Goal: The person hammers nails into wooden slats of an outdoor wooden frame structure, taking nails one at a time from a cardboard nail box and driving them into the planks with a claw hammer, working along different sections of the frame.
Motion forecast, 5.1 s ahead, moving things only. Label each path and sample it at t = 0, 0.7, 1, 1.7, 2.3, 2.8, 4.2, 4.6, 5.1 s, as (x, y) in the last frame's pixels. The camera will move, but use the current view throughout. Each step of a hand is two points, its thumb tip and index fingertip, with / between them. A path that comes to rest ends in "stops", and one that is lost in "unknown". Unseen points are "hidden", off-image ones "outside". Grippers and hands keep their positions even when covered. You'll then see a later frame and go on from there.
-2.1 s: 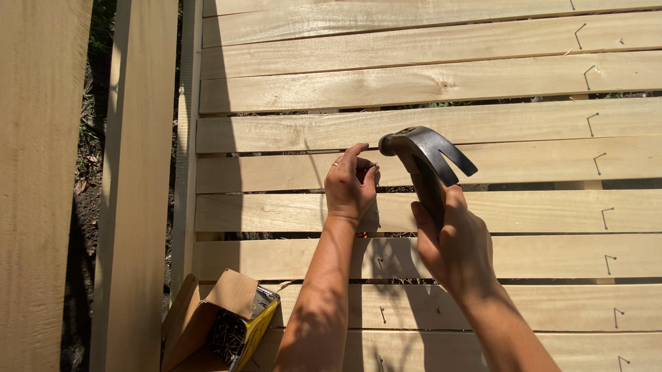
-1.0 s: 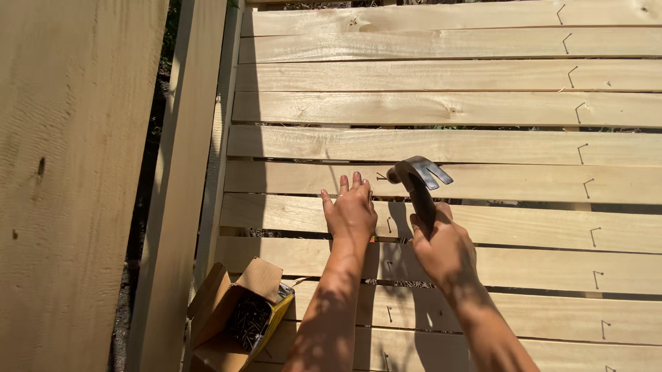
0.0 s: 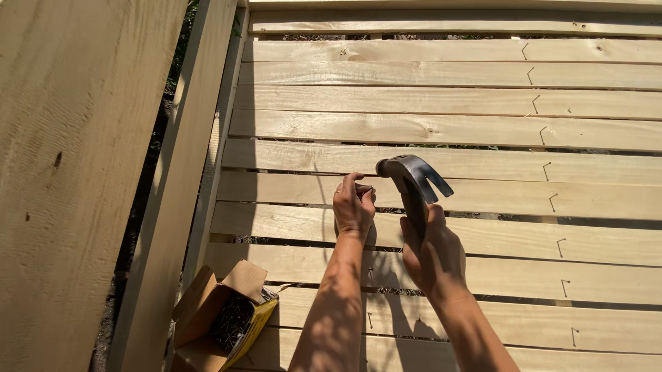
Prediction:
claw hammer: (412, 194) (392, 192) (390, 196) (368, 186) (422, 106) (488, 81) (504, 97) (424, 170) (421, 196)
cardboard nail box: (228, 318) (228, 318) (228, 318) (266, 280) (304, 174) (343, 123) (436, 94) stops
steel nail: hidden hidden hidden hidden hidden hidden (442, 97) (376, 160) (364, 173)
left hand: (366, 191)/(361, 177) (357, 215)/(359, 196) (360, 209)/(360, 192) (274, 250)/(275, 240) (308, 129)/(313, 145) (324, 109)/(317, 109) (429, 111)/(426, 115) (376, 169)/(371, 165) (362, 177)/(359, 177)
right hand: (404, 220)/(421, 213) (394, 212)/(410, 209) (390, 221)/(406, 217) (354, 189)/(369, 211) (417, 126)/(444, 126) (471, 90)/(467, 101) (483, 117)/(481, 124) (424, 194)/(426, 188) (419, 219)/(425, 219)

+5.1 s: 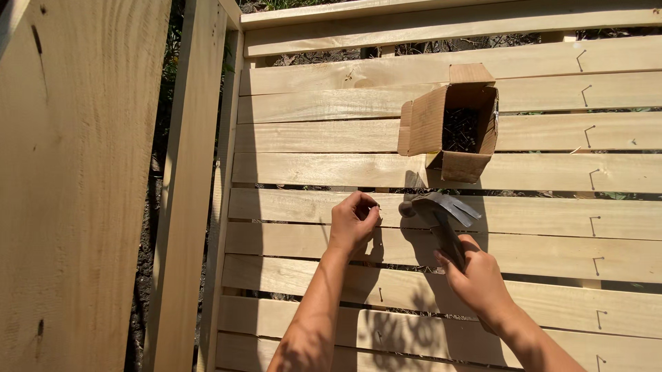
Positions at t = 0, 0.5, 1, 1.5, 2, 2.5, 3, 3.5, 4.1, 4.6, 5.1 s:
claw hammer: (443, 227) (451, 235) (455, 237) (436, 232) (431, 232) (443, 226) (450, 226) (446, 219) (502, 217) (568, 204) (542, 198)
steel nail: (376, 208) (378, 212) (380, 215) (383, 214) (381, 219) (384, 213) (386, 221) stops
left hand: (375, 207)/(372, 206) (377, 211)/(373, 211) (381, 217)/(377, 213) (384, 217)/(373, 196) (386, 225)/(379, 191) (385, 219)/(375, 193) (377, 221)/(367, 197) (366, 231)/(358, 206) (366, 236)/(357, 214) (462, 115)/(467, 114) (459, 119)/(463, 120)
right hand: (439, 255)/(446, 252) (444, 257)/(450, 257) (445, 261)/(451, 259) (442, 262)/(458, 250) (440, 265)/(455, 248) (441, 255)/(451, 233) (444, 256)/(453, 238) (433, 246)/(438, 234) (487, 240)/(503, 234) (542, 219)/(538, 230) (519, 211)/(519, 221)

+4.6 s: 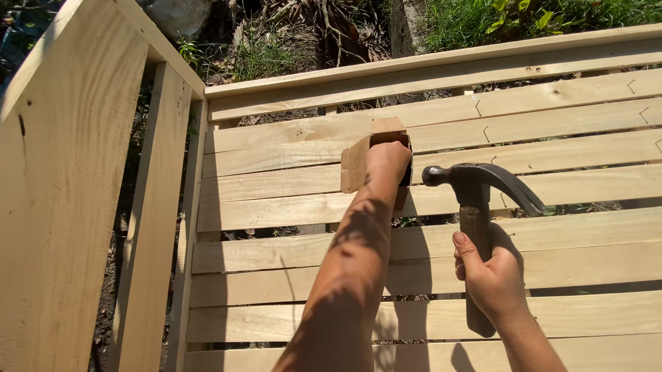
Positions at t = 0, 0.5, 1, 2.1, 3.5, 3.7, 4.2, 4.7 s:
claw hammer: (474, 219) (455, 216) (410, 238) (389, 225) (379, 217) (377, 225) (362, 221) (487, 182)
steel nail: hidden hidden (328, 201) (329, 206) (334, 220) stops
left hand: (397, 155)/(401, 154) (389, 159)/(392, 159) (332, 205)/(330, 203) (332, 214)/(335, 208) (325, 234)/(315, 211) (324, 238)/(315, 213) (325, 231)/(315, 206) (386, 146)/(392, 146)
right hand: (457, 234)/(458, 244) (439, 229)/(442, 237) (404, 263)/(409, 258) (385, 245)/(401, 241) (379, 243)/(389, 229) (372, 246)/(381, 226) (370, 241)/(383, 227) (464, 197)/(467, 202)

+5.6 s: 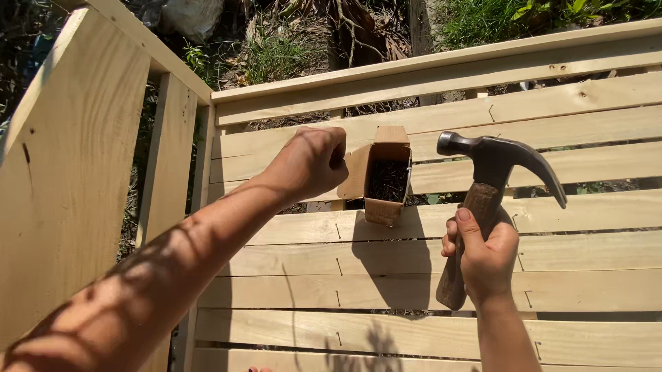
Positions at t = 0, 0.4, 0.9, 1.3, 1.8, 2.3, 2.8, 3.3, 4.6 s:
claw hammer: (484, 196) (389, 247) (422, 231) (402, 246) (393, 214) (371, 198) (398, 194) (375, 208) (477, 247)
steel nail: hidden (283, 176) (336, 186) (333, 186) (334, 185) (339, 189) (336, 198) stops
left hand: (337, 159)/(336, 158) (299, 172)/(299, 173) (353, 191)/(351, 191) (349, 191)/(349, 191) (353, 191)/(351, 190) (352, 193)/(354, 194) (333, 210)/(328, 187) (332, 218)/(329, 195) (409, 158)/(413, 159)
right hand: (461, 209)/(455, 220) (400, 276)/(402, 264) (412, 248)/(432, 253) (390, 262)/(403, 268) (377, 231)/(396, 230) (355, 216)/(374, 202) (381, 222)/(402, 208) (372, 234)/(385, 229) (455, 241)/(456, 262)

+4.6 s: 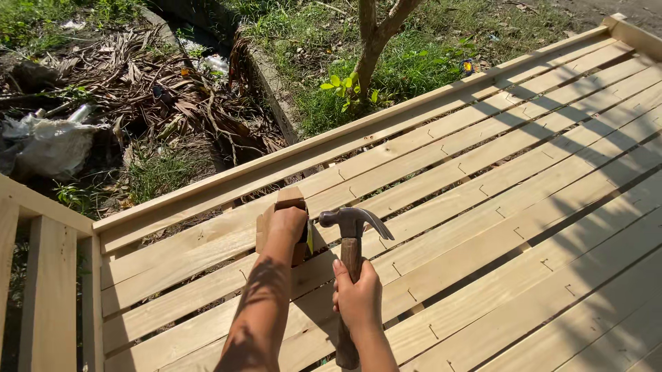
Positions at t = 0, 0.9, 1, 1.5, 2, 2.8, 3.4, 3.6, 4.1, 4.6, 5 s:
claw hammer: (351, 258) (347, 241) (335, 247) (302, 294) (299, 275) (290, 257) (280, 255) (274, 245) (265, 249) (259, 249) (273, 246)
steel nail: hidden (303, 267) (293, 276) (207, 256) (219, 250) (238, 242) (238, 241) (239, 241) (239, 242) (238, 249) (238, 249)
left hand: (296, 219)/(300, 218) (311, 262)/(314, 269) (312, 273)/(316, 278) (219, 259)/(221, 256) (235, 269)/(237, 252) (249, 253)/(253, 247) (251, 252)/(254, 247) (251, 251)/(255, 246) (253, 255)/(255, 247) (250, 271)/(246, 255) (248, 262)/(247, 248)
right hand: (335, 260)/(343, 276) (314, 260)/(328, 252) (305, 268)/(321, 257) (295, 309)/(306, 322) (291, 289)/(304, 293) (283, 272)/(299, 268) (273, 269)/(286, 271) (264, 263)/(278, 259) (262, 265)/(272, 264) (261, 267)/(271, 262) (267, 267)/(282, 266)

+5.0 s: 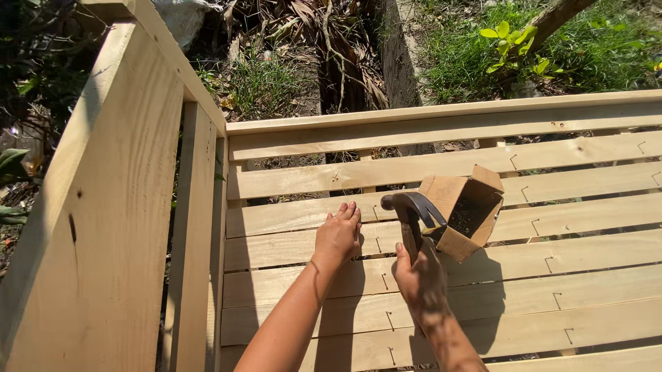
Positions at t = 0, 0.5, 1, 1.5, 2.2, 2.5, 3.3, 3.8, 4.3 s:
claw hammer: (411, 227) (547, 265) (539, 267) (522, 257) (441, 280) (400, 262) (401, 202) (411, 186) (407, 200)
steel nail: hidden hidden hidden (481, 205) (360, 249) (360, 174) (370, 174) (371, 180) (371, 180)
left hand: (358, 224)/(357, 208) (433, 197)/(437, 196) (427, 211)/(430, 208) (456, 206)/(459, 191) (357, 245)/(361, 240) (359, 173)/(358, 168) (368, 185)/(366, 164) (366, 186)/(363, 178) (353, 197)/(359, 186)
right hand: (400, 249)/(413, 252) (527, 260)/(525, 277) (523, 263)/(520, 281) (492, 260)/(498, 265) (421, 292)/(425, 294) (387, 281)/(403, 279) (390, 213)/(398, 220) (395, 198)/(406, 204) (396, 213)/(406, 222)

